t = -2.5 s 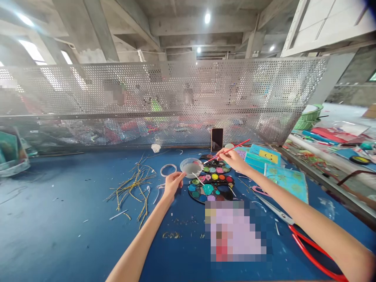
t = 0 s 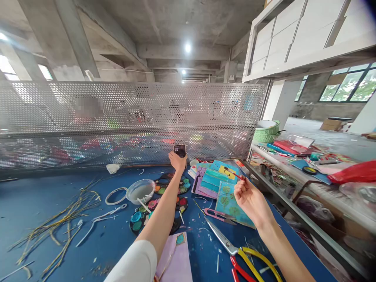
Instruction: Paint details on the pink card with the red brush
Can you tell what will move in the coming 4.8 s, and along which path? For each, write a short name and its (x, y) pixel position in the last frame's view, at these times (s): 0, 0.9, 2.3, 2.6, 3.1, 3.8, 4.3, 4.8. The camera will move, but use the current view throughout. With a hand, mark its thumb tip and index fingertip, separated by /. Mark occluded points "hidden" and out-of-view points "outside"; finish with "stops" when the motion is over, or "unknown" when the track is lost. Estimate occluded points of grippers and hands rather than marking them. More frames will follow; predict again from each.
red paintbrush: (240, 177) (238, 180) (237, 181) stops

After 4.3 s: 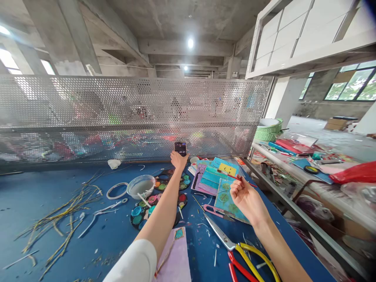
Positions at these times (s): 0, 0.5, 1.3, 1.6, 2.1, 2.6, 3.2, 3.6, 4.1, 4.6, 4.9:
red paintbrush: (237, 178) (235, 179) (235, 179) (235, 180) (235, 177) (188, 185) (188, 217) (185, 214) (168, 181) (169, 176) (169, 174)
left hand: (184, 152)/(178, 150) (184, 151)/(178, 150) (184, 151)/(178, 150) (184, 150)/(178, 149) (157, 156)/(156, 155) (121, 197)/(123, 194) (130, 235)/(115, 254) (134, 247)/(120, 263) (133, 223)/(136, 202) (134, 217)/(135, 196) (135, 218)/(134, 197)
right hand: (239, 177)/(240, 177) (238, 177)/(237, 176) (238, 178)/(238, 177) (237, 177)/(237, 177) (240, 176)/(240, 178) (175, 183)/(172, 188) (176, 211)/(173, 212) (172, 211)/(168, 211) (156, 182)/(157, 185) (157, 178)/(162, 182) (156, 177)/(162, 179)

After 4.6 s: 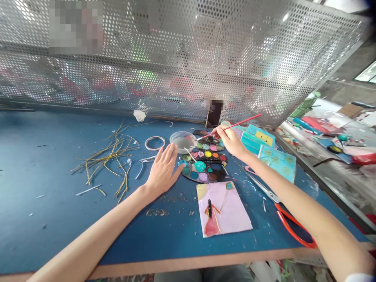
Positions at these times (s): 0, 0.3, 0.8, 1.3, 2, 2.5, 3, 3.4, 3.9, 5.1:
red paintbrush: (228, 128) (228, 126) (224, 128) (227, 128) (226, 122) (229, 121) (230, 124) (231, 132) (250, 153) (250, 155)
right hand: (217, 127)/(213, 134) (216, 126)/(213, 131) (212, 131)/(211, 132) (214, 131)/(215, 133) (215, 124)/(214, 129) (219, 122)/(217, 127) (218, 127)/(218, 130) (218, 133)/(215, 135) (234, 151)/(230, 153) (233, 154)/(229, 155)

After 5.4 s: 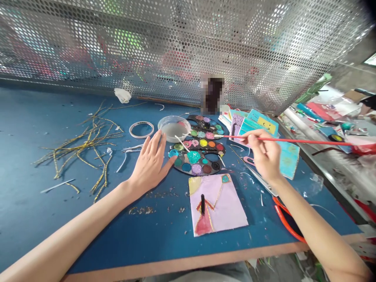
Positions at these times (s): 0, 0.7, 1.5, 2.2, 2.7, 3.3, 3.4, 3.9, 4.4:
red paintbrush: (273, 139) (244, 196) (243, 195) (247, 162) (241, 202) (236, 218) (236, 218) (236, 217) (237, 208)
left hand: (177, 157)/(168, 134) (194, 214)/(194, 206) (192, 215)/(195, 206) (193, 214)/(194, 206) (196, 212)/(193, 210) (195, 213)/(188, 213) (195, 213)/(188, 213) (195, 212)/(190, 212) (196, 212)/(192, 210)
right hand: (251, 136)/(243, 137) (233, 193)/(223, 194) (239, 197)/(230, 197) (237, 163)/(233, 164) (226, 204)/(221, 203) (217, 211)/(215, 214) (217, 212)/(214, 214) (220, 208)/(216, 210) (220, 206)/(216, 207)

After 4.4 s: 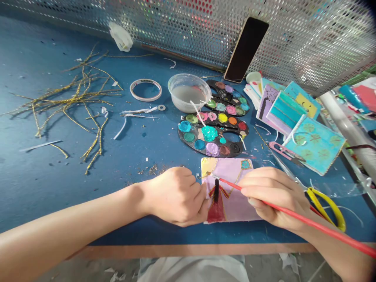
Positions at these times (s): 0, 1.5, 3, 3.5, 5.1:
red paintbrush: (277, 208) (279, 199) (289, 193) (299, 203) hidden
left hand: (208, 198)/(201, 193) (207, 200)/(200, 194) (207, 152)/(193, 151) (193, 209)/(186, 209) (195, 246)/(197, 226)
right hand: (250, 199)/(240, 198) (256, 192)/(242, 193) (262, 188)/(250, 187) (271, 198)/(257, 195) unknown

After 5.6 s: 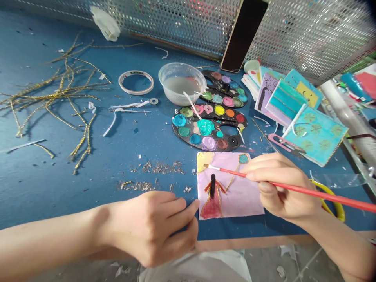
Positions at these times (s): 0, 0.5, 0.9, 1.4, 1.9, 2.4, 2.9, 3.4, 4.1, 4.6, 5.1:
red paintbrush: (281, 186) (280, 183) (282, 176) (282, 176) (285, 167) (284, 167) (286, 160) stops
right hand: (256, 184)/(245, 183) (256, 180)/(245, 179) (253, 176)/(246, 175) (251, 174)/(247, 172) (257, 169)/(252, 168) (257, 167)/(250, 166) (256, 162)/(252, 162) (259, 158)/(252, 157) (258, 157)/(251, 156) (258, 159)/(252, 158) (257, 160)/(252, 159)

